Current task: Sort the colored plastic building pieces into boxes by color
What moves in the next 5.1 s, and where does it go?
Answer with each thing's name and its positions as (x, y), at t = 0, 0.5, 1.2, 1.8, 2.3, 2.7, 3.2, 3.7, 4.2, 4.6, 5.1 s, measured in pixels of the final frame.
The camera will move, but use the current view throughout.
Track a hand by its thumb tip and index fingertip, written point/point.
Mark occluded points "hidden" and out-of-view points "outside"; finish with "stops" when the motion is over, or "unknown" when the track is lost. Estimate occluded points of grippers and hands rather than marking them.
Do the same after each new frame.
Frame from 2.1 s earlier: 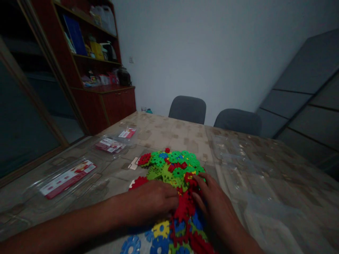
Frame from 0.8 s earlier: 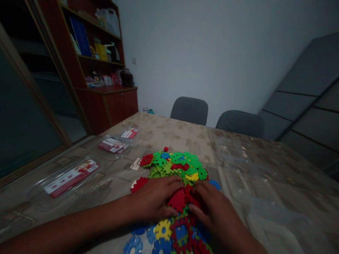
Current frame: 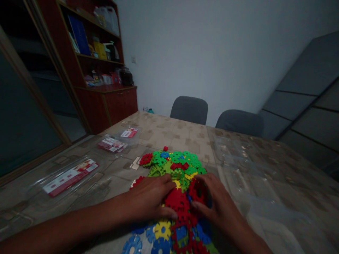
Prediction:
red solid square piece: (175, 202) (175, 201) (176, 206) (182, 205) (182, 200) (182, 200) (179, 166) (177, 166) (173, 160) (168, 180) (167, 184)
left hand: (176, 219)/(177, 192) (170, 216)/(188, 190) (162, 223)/(186, 185) (178, 224)/(189, 199) (161, 242)/(179, 224) (173, 227)/(180, 189) (169, 173)/(180, 160) (173, 172)/(184, 159) (169, 166)/(180, 151) (161, 188)/(174, 170) (165, 199)/(175, 171)
right hand: (196, 199)/(192, 179) (192, 209)/(184, 183) (185, 221)/(176, 190) (200, 225)/(191, 193) (197, 235)/(182, 224) (182, 217)/(180, 190) (180, 193)/(182, 172) (179, 186)/(177, 173) (181, 196)/(175, 179) (181, 201)/(178, 179) (180, 192)/(175, 182)

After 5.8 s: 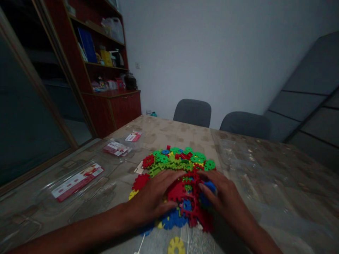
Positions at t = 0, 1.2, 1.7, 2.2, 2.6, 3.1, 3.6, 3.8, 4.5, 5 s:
red solid square piece: (176, 190) outside (217, 230) (237, 207) (251, 191) (240, 172) (244, 174) stops
red open frame piece: hidden hidden (198, 183) (198, 183) (205, 181) (222, 167) (225, 162) (233, 162) hidden hidden
left hand: (181, 209)/(188, 178) (172, 202)/(183, 185) (183, 200)/(192, 184) (184, 196)/(198, 175) (206, 192)/(214, 169) (225, 176)/(230, 159) (229, 172)/(233, 150) (236, 174)/(239, 149) (204, 176)/(211, 160) (179, 171)/(185, 160)
right hand: (202, 183)/(196, 175) (197, 230)/(194, 208) unknown

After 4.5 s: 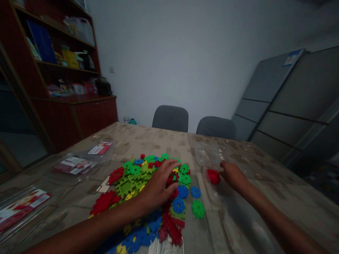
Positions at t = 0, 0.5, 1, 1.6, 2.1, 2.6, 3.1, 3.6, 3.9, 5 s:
bunch of blue gear pieces: hidden hidden hidden (155, 220) (155, 219) (146, 251) (152, 243) (164, 234) (164, 227) (165, 235)
left hand: (175, 183)/(182, 165) (149, 182)/(157, 169) (141, 182)/(149, 174) (123, 230)/(143, 209) outside/(139, 235) outside (102, 248)/(114, 253) outside (140, 253)/(155, 229) outside/(153, 245)
right hand: (215, 171)/(217, 170) (212, 178)/(212, 174) (218, 171)/(211, 170) (174, 219)/(166, 217) (159, 224)/(154, 219) outside/(145, 250) (158, 251)/(151, 232) (170, 243)/(163, 238) (171, 242)/(163, 216) (171, 245)/(163, 210)

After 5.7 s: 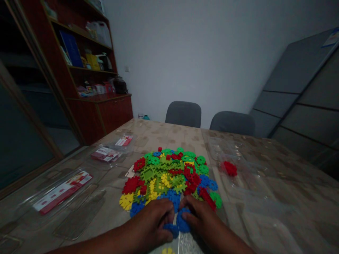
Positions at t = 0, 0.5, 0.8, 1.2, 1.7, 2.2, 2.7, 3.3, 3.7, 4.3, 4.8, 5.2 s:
bunch of blue gear pieces: (183, 221) (177, 221) (223, 187) (267, 184) (258, 223) stops
bunch of yellow gear pieces: hidden hidden hidden hidden (160, 212) (160, 212) (160, 212) (164, 220) (164, 223) (163, 223) (164, 226) (158, 224)
left hand: (165, 237)/(167, 227) (170, 233)/(169, 220) (171, 219)/(174, 215) (168, 206)/(174, 202) (161, 193)/(167, 192) (135, 200)/(143, 196) (147, 197)/(148, 191) (160, 202)/(157, 193) (150, 209)/(146, 206) (146, 234)/(156, 217) (140, 239)/(147, 225) (153, 194)/(154, 186)
right hand: (182, 220)/(180, 216) (179, 235)/(169, 221) (225, 195)/(215, 185) (268, 184)/(261, 179) (264, 191)/(254, 190) unknown

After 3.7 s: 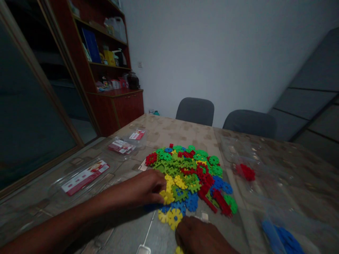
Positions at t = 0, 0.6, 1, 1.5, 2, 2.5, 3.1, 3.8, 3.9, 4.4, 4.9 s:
bunch of yellow gear pieces: (175, 219) (175, 219) (176, 222) (170, 219) (181, 206) (169, 192) (173, 192) (183, 182) (182, 186) (178, 192) (212, 161)
left hand: (162, 204)/(159, 200) (158, 227)/(167, 212) (153, 231)/(159, 219) (164, 189)/(166, 181) (163, 197)/(166, 192) (161, 195)/(163, 186) (163, 196)/(162, 186) (167, 197)/(171, 187) (165, 197)/(169, 188) (173, 188)/(170, 185) (171, 176)/(169, 176)
right hand: (186, 246)/(179, 242) (184, 232)/(177, 216) (184, 232)/(179, 217) (176, 232)/(166, 206) (185, 213)/(178, 208) (174, 206)/(174, 195) (179, 203)/(179, 194) (184, 188)/(182, 184) (184, 191)/(182, 186) (178, 199)/(175, 187) (210, 164)/(210, 162)

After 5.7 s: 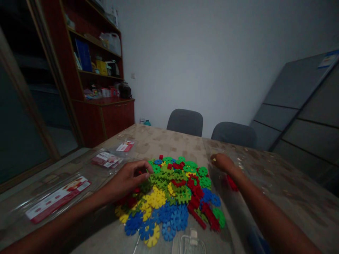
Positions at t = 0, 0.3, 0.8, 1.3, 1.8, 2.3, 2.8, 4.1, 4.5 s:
bunch of yellow gear pieces: (214, 160) (215, 161) (217, 163) (220, 164) stops
red window piece: hidden hidden hidden (138, 171) (138, 171) (138, 171) (138, 172) outside outside
red square piece: hidden hidden hidden hidden hidden (193, 183) (192, 184) (187, 230) outside
left hand: (151, 174)/(150, 176) (133, 186)/(137, 183) (128, 210)/(137, 199) (140, 203)/(145, 196) (127, 188)/(133, 186) (111, 201)/(126, 190) (125, 186)/(127, 187) outside/(162, 253) outside/(167, 252)
right hand: (210, 161)/(211, 158) (210, 165)/(212, 162) (207, 169)/(204, 166) (200, 214)/(193, 208) (193, 210)/(187, 210) (198, 195)/(192, 178) (192, 189)/(190, 183) (189, 235)/(187, 241) outside

